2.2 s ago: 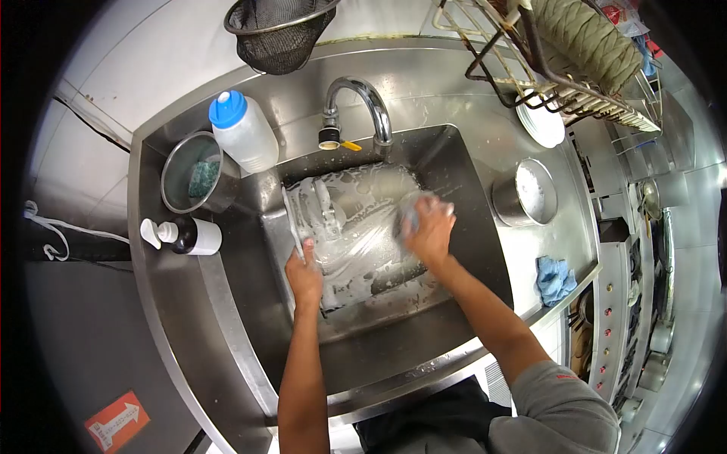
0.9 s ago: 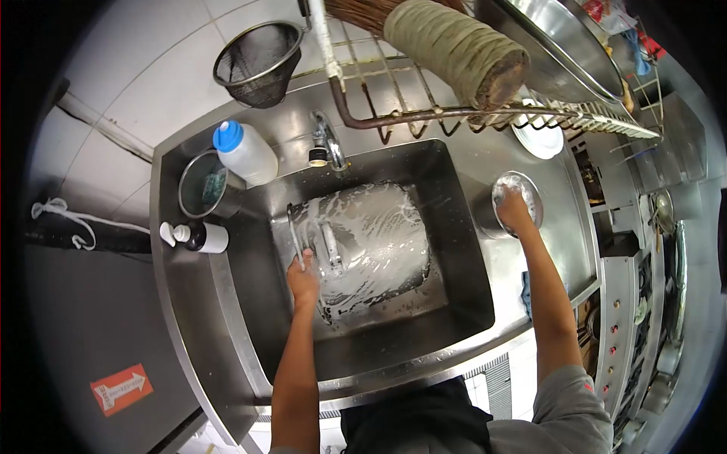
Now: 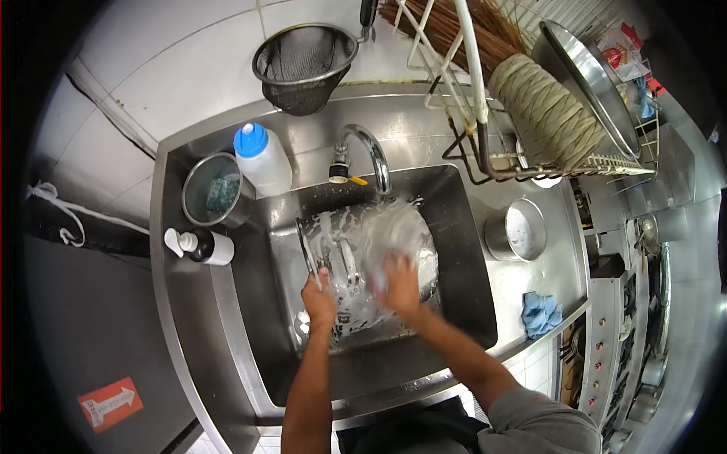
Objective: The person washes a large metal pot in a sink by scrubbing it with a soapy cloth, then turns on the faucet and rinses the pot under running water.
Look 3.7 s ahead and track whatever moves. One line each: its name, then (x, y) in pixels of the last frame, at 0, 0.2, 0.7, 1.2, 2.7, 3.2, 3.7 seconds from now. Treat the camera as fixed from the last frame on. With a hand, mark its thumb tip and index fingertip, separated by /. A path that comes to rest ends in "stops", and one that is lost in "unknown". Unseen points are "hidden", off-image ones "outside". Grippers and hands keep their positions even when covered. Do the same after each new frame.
soapy gray-blue scrubbing cloth: (386, 272) (422, 234) (417, 235) (370, 253) (353, 213) hidden hidden
left hand: (322, 266)/(323, 270) (325, 270)/(325, 275) (326, 276)/(327, 281) (325, 277)/(329, 281) (321, 291)/(326, 285) unknown
right hand: (375, 278)/(379, 263) (414, 235)/(425, 221) (411, 231)/(420, 223) (364, 269)/(362, 251) (351, 230)/(349, 227) unknown

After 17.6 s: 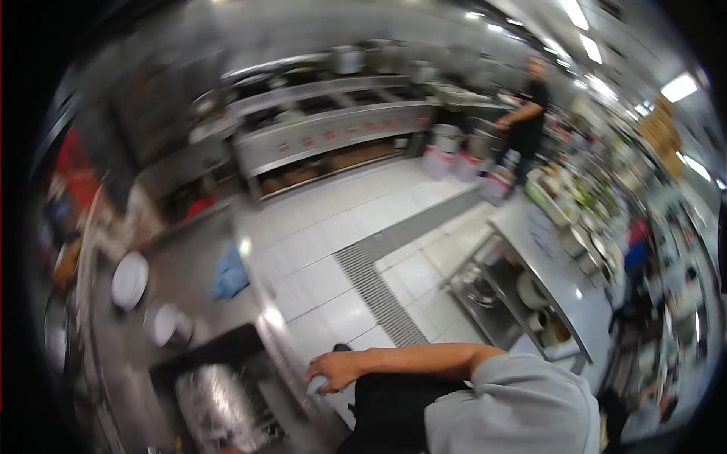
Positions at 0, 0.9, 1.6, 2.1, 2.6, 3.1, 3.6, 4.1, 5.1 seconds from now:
large metal pot: (224, 411) (217, 415) (207, 422) (214, 420) (204, 422) (201, 418) (200, 413) (202, 417) (200, 423)
soapy gray-blue scrubbing cloth: (318, 382) (160, 323) outside outside (191, 393) (184, 395) (218, 404) (202, 378) (199, 405)
left hand: (219, 450)/outside outside outside/(235, 453) (240, 452)/(242, 450) outside/(230, 452) outside/(219, 452) stops
right hand: (325, 395)/(308, 384) (168, 329)/(158, 325) (212, 453)/outside (214, 453)/outside (199, 400)/(189, 398) (197, 404)/(186, 401) (229, 408)/(216, 410) (211, 390)/(198, 389) (209, 408)/(203, 411)

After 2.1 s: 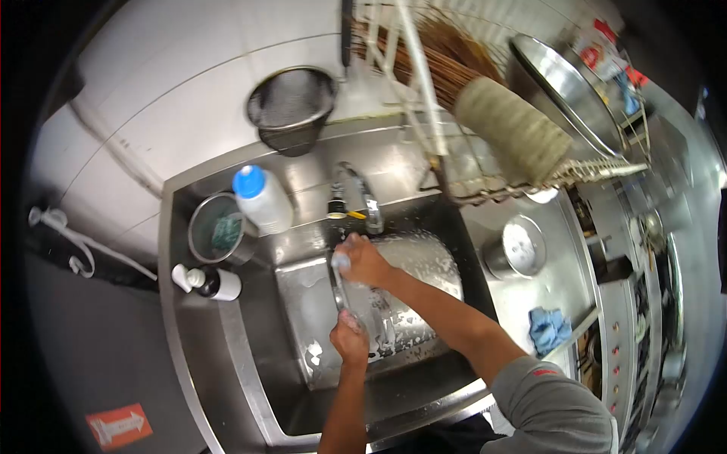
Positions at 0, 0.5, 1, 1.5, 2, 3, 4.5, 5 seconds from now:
large metal pot: (398, 293) (399, 284) (403, 278) (409, 278) (404, 277) (400, 281) (397, 289) (395, 280)
soapy gray-blue scrubbing cloth: (343, 260) (437, 273) (434, 261) (424, 313) (453, 291) (420, 279) (442, 295) (399, 265)
left hand: (353, 317)/(353, 318) (352, 298)/(354, 306) (352, 287)/(353, 289) (354, 288)/(351, 287) (354, 286)/(352, 288) (352, 286)/(355, 293) (350, 325)/(354, 331) (366, 319)/(372, 326)
right hand: (346, 273)/(343, 260) (427, 282)/(430, 268) (423, 279)/(427, 263) (417, 325)/(417, 309) (437, 301)/(440, 283) (416, 294)/(412, 282) (434, 295)/(435, 282) (393, 275)/(389, 260)

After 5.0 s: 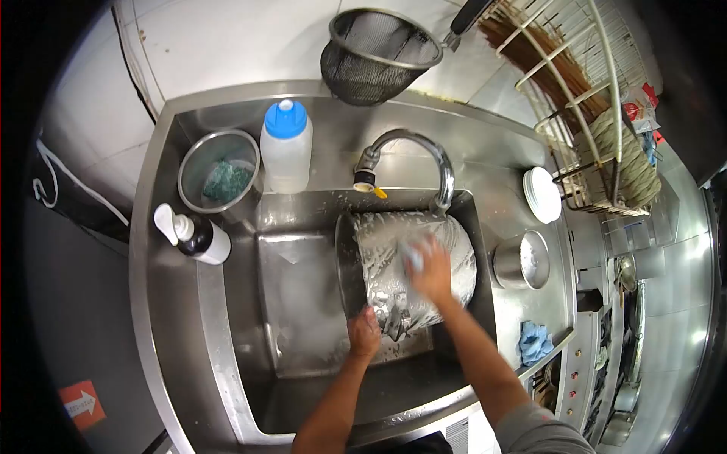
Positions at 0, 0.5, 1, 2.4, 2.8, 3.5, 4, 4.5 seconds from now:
large metal pot: (407, 270) (406, 271) (411, 274) (418, 271) (424, 271) (422, 270) (418, 269) (424, 281)
soapy gray-blue scrubbing cloth: (415, 255) (393, 270) (406, 287) (404, 351) (443, 336) (433, 311) (478, 268) (432, 278)
left hand: (371, 308)/(372, 317) (368, 307)/(373, 318) (373, 302)/(375, 315) (375, 295)/(376, 308) (377, 292)/(376, 303) (375, 261)/(367, 264) (375, 265)/(366, 269) (374, 288)/(370, 295)
right hand: (406, 265)/(405, 248) (390, 284)/(384, 261) (403, 294)/(401, 275) (408, 354)/(404, 337) (432, 348)/(436, 330) (436, 311)/(440, 296) (459, 280)/(468, 264) (421, 288)/(427, 271)

